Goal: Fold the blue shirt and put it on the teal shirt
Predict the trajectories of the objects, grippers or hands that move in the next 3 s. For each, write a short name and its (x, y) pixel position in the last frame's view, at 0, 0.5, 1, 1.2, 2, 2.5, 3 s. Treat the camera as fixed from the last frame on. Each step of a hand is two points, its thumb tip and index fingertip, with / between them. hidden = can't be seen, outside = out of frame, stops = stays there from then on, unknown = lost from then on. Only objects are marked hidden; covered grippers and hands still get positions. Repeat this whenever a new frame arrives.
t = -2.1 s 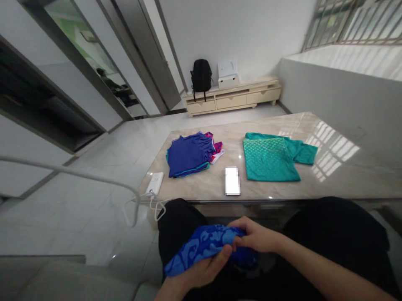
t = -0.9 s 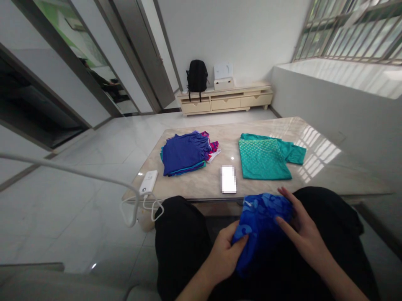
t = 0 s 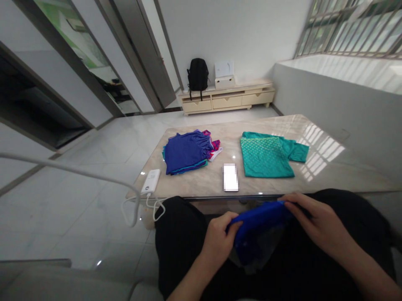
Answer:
blue shirt with white lettering: (259, 227) (259, 238) (258, 230) (262, 225) (256, 223) (249, 225) (246, 217)
left hand: (241, 220)/(244, 224) (259, 237)/(259, 230) (232, 235)/(234, 239) (222, 223)/(225, 225) (221, 225)/(218, 220) (251, 226)/(253, 218) (252, 232)/(256, 217)
right hand: (285, 209)/(277, 204) (260, 233)/(260, 231) (275, 212)/(271, 211) (284, 213)/(277, 206) (291, 204)/(289, 200) (251, 221)/(251, 220) (250, 223)/(252, 222)

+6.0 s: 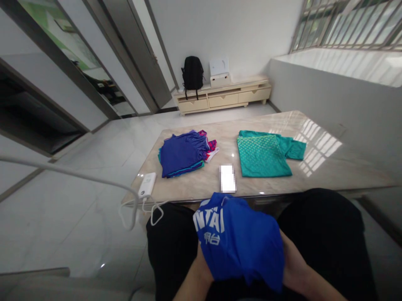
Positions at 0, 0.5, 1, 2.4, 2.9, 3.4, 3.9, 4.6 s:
blue shirt with white lettering: (242, 241) (246, 242) (249, 235) (262, 186) (285, 92) (264, 156) stops
left hand: (218, 224)/(236, 236) (201, 219)/(230, 238) (228, 227)/(225, 223) (236, 149)/(235, 151) (254, 114)/(253, 114) (222, 162)/(220, 165) (191, 162)/(188, 159) (192, 165)/(190, 162)
right hand: (270, 224)/(248, 238) (269, 227)/(262, 228) (267, 223)/(262, 218) (293, 147)/(290, 145) unknown

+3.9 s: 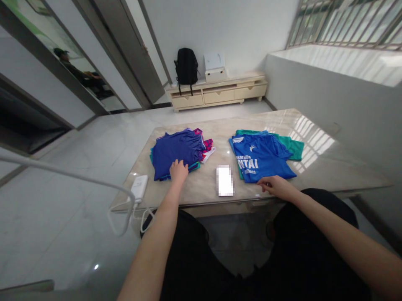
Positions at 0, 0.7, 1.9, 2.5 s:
right hand: (261, 185)/(258, 187) (235, 189)/(228, 183) stops

